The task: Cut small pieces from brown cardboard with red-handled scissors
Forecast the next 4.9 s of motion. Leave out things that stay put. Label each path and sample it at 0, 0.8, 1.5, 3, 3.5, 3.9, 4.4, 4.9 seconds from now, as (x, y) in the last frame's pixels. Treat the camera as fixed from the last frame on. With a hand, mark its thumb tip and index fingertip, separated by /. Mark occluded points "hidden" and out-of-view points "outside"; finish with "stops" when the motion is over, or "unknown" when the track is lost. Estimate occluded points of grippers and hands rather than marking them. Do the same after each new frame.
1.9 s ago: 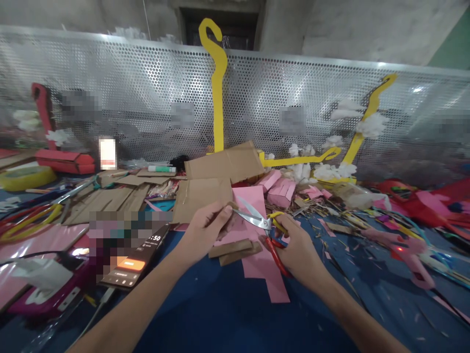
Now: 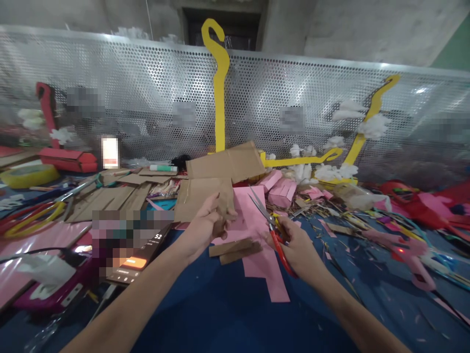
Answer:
scissors with red and yellow handles: (271, 225) (271, 223) (271, 224) (262, 230) stops
small brown cardboard strip: (222, 212) (227, 206) (227, 211) (216, 203) (215, 204) (217, 205) stops
left hand: (227, 219)/(224, 199) (230, 204)/(229, 221) (227, 206)/(232, 200) (243, 221)/(242, 220) (240, 221)/(240, 222) (240, 223)/(243, 222) (242, 224)/(243, 223) (241, 221)/(244, 217)

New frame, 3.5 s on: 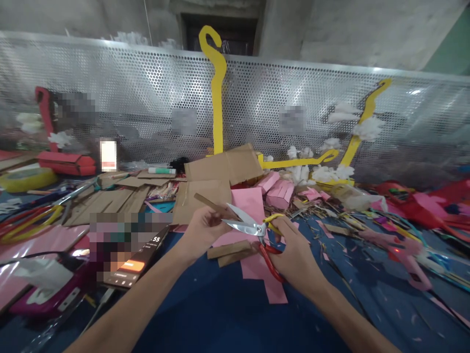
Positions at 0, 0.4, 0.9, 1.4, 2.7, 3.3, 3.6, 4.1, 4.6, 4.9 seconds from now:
small brown cardboard strip: (214, 206) (215, 207) (216, 207) (218, 207) (221, 211) stops
right hand: (262, 241)/(265, 226) (264, 241)/(265, 227) (263, 241)/(269, 236) (265, 240)/(269, 229) (269, 241)/(275, 237) (268, 241)/(274, 233) (266, 242)/(273, 237) (266, 241)/(276, 238) stops

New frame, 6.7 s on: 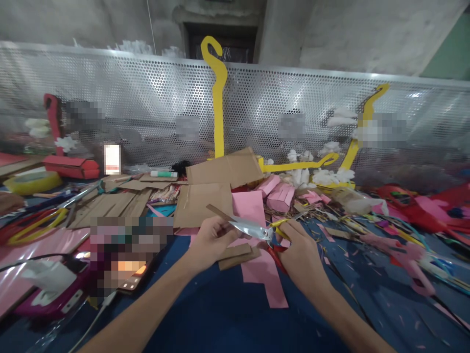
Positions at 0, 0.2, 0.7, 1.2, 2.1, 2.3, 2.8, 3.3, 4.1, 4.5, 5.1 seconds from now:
scissors with red and yellow handles: (266, 235) (275, 227) (265, 231) (261, 238) stops
small brown cardboard strip: (225, 217) (230, 212) (220, 215) (237, 232) (251, 242) (251, 243) (251, 244) stops
left hand: (244, 229)/(247, 226) (240, 220)/(243, 221) (241, 225)/(241, 223) (256, 242)/(257, 238) (255, 247)/(257, 246) (256, 249)/(257, 249) (255, 246)/(257, 246) (254, 244)/(255, 244) (254, 244)/(252, 248) (255, 245)/(254, 249) (252, 247)/(251, 253)
right hand: (264, 239)/(279, 242) (264, 233)/(280, 238) (278, 242)/(271, 231) (265, 245)/(265, 238) (266, 245)/(265, 249) (266, 246)/(263, 250) (265, 244)/(262, 247) (267, 241)/(266, 245) (267, 240)/(265, 245) (263, 242)/(260, 247) (262, 244)/(259, 247)

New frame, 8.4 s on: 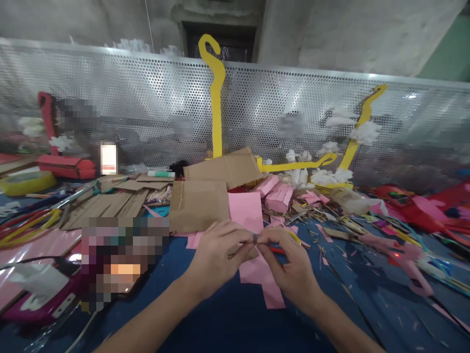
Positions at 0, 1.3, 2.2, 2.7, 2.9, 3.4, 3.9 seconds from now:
small brown cardboard strip: (257, 244) (261, 244) (264, 245) (266, 245) (267, 244) (269, 242) (275, 237)

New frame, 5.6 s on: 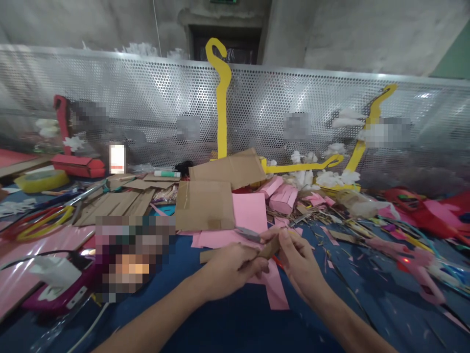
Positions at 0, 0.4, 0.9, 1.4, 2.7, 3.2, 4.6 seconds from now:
small brown cardboard strip: (269, 250) (270, 250) (265, 251) (268, 253) (269, 251) (265, 254) (261, 241)
left hand: (266, 261)/(265, 275) (266, 260)/(264, 280) (267, 262)/(265, 278) (267, 267)/(267, 283) (267, 267)/(261, 288) (266, 265)/(263, 284) (258, 245)/(256, 266)
right hand: (280, 231)/(263, 238) (280, 233)/(265, 236) (266, 242)/(249, 249) (275, 234)/(259, 241) (269, 240)/(253, 250) (274, 236)/(257, 244) (270, 232)/(260, 242)

